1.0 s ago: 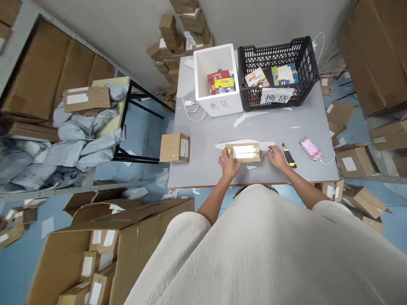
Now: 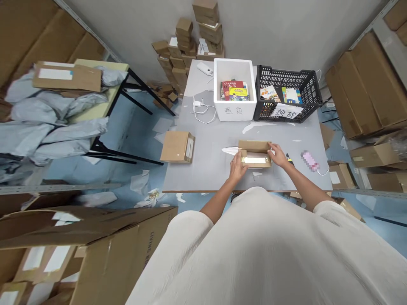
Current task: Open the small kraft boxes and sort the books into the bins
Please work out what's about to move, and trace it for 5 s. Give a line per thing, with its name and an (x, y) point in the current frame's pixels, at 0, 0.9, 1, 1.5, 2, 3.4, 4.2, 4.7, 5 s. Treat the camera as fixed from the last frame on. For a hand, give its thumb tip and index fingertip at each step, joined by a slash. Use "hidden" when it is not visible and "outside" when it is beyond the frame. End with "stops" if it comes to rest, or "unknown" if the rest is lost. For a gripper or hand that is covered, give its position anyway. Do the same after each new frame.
white foam wrapping sleeve: (256, 156) (256, 156) (256, 156) (256, 156) (256, 156) (252, 159) (276, 143) (278, 150) (280, 154)
small yellow book: hidden hidden hidden hidden hidden hidden (277, 140) (280, 148) (281, 152)
left hand: (249, 164)/(241, 150) (244, 173)/(250, 164) (244, 174)/(252, 164) (241, 172)/(240, 156) (244, 169)/(242, 147) (244, 170)/(242, 149) (245, 171)/(240, 148) stops
right hand: (268, 150)/(267, 144) (266, 153)/(264, 148) (266, 154)/(264, 148) (267, 154)/(264, 148) (268, 155)/(266, 149) (246, 166)/(244, 164) (286, 137)/(287, 137) unknown

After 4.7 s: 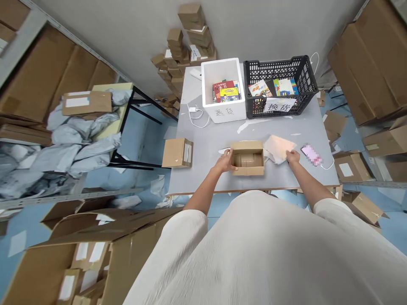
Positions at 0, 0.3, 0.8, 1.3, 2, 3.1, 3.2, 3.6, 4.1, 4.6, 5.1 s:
small kraft box: (247, 158) (247, 158) (247, 157) (237, 146) (218, 144) stops
white foam wrapping sleeve: (274, 147) (277, 150) (280, 149) (280, 149) (280, 149) (277, 149) (275, 150) (275, 152) (275, 151) (266, 148) (261, 157)
small yellow book: (276, 145) (279, 148) (281, 148) (281, 148) (281, 148) (279, 147) (277, 147) (277, 147) (275, 149) (268, 150) (249, 161)
left hand: (240, 171)/(234, 148) (240, 171)/(234, 148) (239, 169)/(233, 151) (228, 158)/(225, 145) (211, 155)/(212, 144) (266, 164)/(268, 158) (266, 165)/(268, 159) (267, 166)/(268, 161) (265, 167)/(267, 161) (263, 158)/(265, 152) (258, 160)/(260, 155)

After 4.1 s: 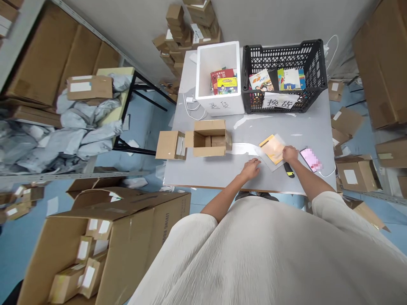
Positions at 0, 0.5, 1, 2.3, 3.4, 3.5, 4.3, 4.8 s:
white foam wrapping sleeve: (273, 152) (260, 149) (254, 158) (254, 153) (211, 137) (211, 137) (206, 141) (206, 141)
small yellow book: (273, 149) (262, 152) (242, 161) (242, 161) (242, 161) (242, 161) (245, 160) (246, 160)
left hand: (258, 169)/(261, 163) (256, 160)/(259, 154) (251, 162)/(254, 156) (256, 157)/(256, 149) (212, 149)/(216, 142) (212, 148)/(217, 142) (244, 162)/(248, 156) (245, 170)/(246, 161)
right hand: (284, 152)/(283, 153) (269, 153)/(266, 154) (259, 161)/(257, 158) (261, 154)/(257, 152) (222, 148)/(222, 142) (223, 146)/(223, 141) (259, 157)/(256, 154) (258, 165)/(254, 162)

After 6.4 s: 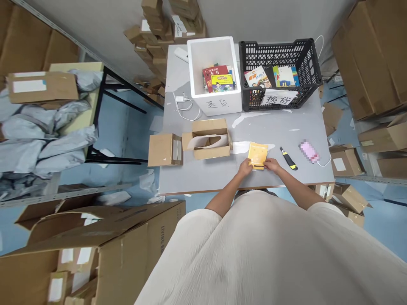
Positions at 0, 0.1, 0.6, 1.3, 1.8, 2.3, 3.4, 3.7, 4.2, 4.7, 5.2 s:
small yellow book: (258, 156) (257, 156) (256, 145) (263, 144) (257, 139) (256, 142) (266, 98) (266, 90) (258, 80) stops
left hand: (252, 166)/(252, 160) (253, 166)/(253, 161) (254, 149)/(254, 154) (254, 149)/(252, 147) (258, 146)/(257, 145) (249, 141)/(248, 141) (258, 110)/(256, 110) (259, 103)/(255, 99) (256, 113)/(253, 108) (245, 126)/(246, 122) (206, 141)/(204, 131)
right hand: (262, 164)/(263, 162) (262, 164)/(262, 163) (257, 157)/(255, 156) (270, 146)/(269, 146) (257, 154)/(253, 150) (266, 151)/(265, 150) (275, 106)/(277, 107) (273, 100)/(276, 97) (269, 112)/(270, 109) (260, 126)/(261, 124) (239, 138)/(239, 136)

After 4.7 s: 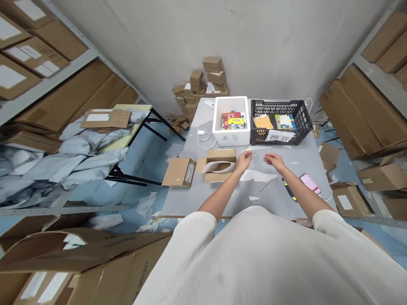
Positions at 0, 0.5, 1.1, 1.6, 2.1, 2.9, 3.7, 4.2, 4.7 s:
small kraft box: (219, 166) (222, 166) (225, 167) (226, 169) (230, 168) (286, 169) (377, 217) (381, 213) (381, 213)
white foam wrapping sleeve: (219, 167) (219, 167) (219, 167) (220, 169) (224, 168) (288, 172) (389, 222) hidden hidden
left hand: (252, 156)/(253, 153) (218, 166)/(218, 158) (213, 170)/(213, 171) (215, 173)/(207, 166) (215, 171)/(212, 164) (274, 174)/(271, 160) (353, 211)/(362, 199) (342, 214)/(351, 206) (310, 198)/(315, 188)
right hand: (264, 157)/(265, 155) (246, 166)/(246, 164) (232, 169)/(232, 170) (235, 172)/(239, 162) (242, 171)/(243, 163) (299, 182)/(305, 173) (396, 242)/(389, 235) (371, 233)/(361, 228) (331, 203)/(324, 200)

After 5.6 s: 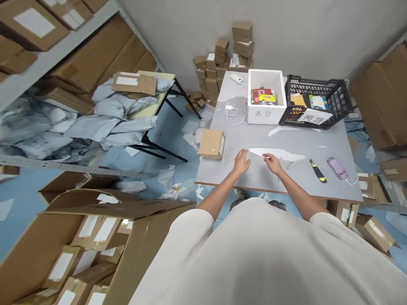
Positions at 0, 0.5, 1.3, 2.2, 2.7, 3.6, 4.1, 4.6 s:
small kraft box: (212, 143) (213, 143) (219, 144) (272, 142) (288, 153) (287, 157) (284, 153) (282, 158)
left hand: (250, 160)/(250, 150) (216, 157)/(214, 149) (214, 157)/(210, 147) (268, 157)/(269, 149) (287, 169)/(287, 163) (289, 152)/(292, 145) (281, 144)/(276, 139) (274, 161)/(270, 155)
right hand: (265, 158)/(262, 156) (229, 156)/(227, 155) (222, 157)/(222, 151) (279, 157)/(277, 152) (298, 166)/(296, 162) (299, 166)/(298, 165) (299, 153)/(298, 150) (297, 163)/(295, 160)

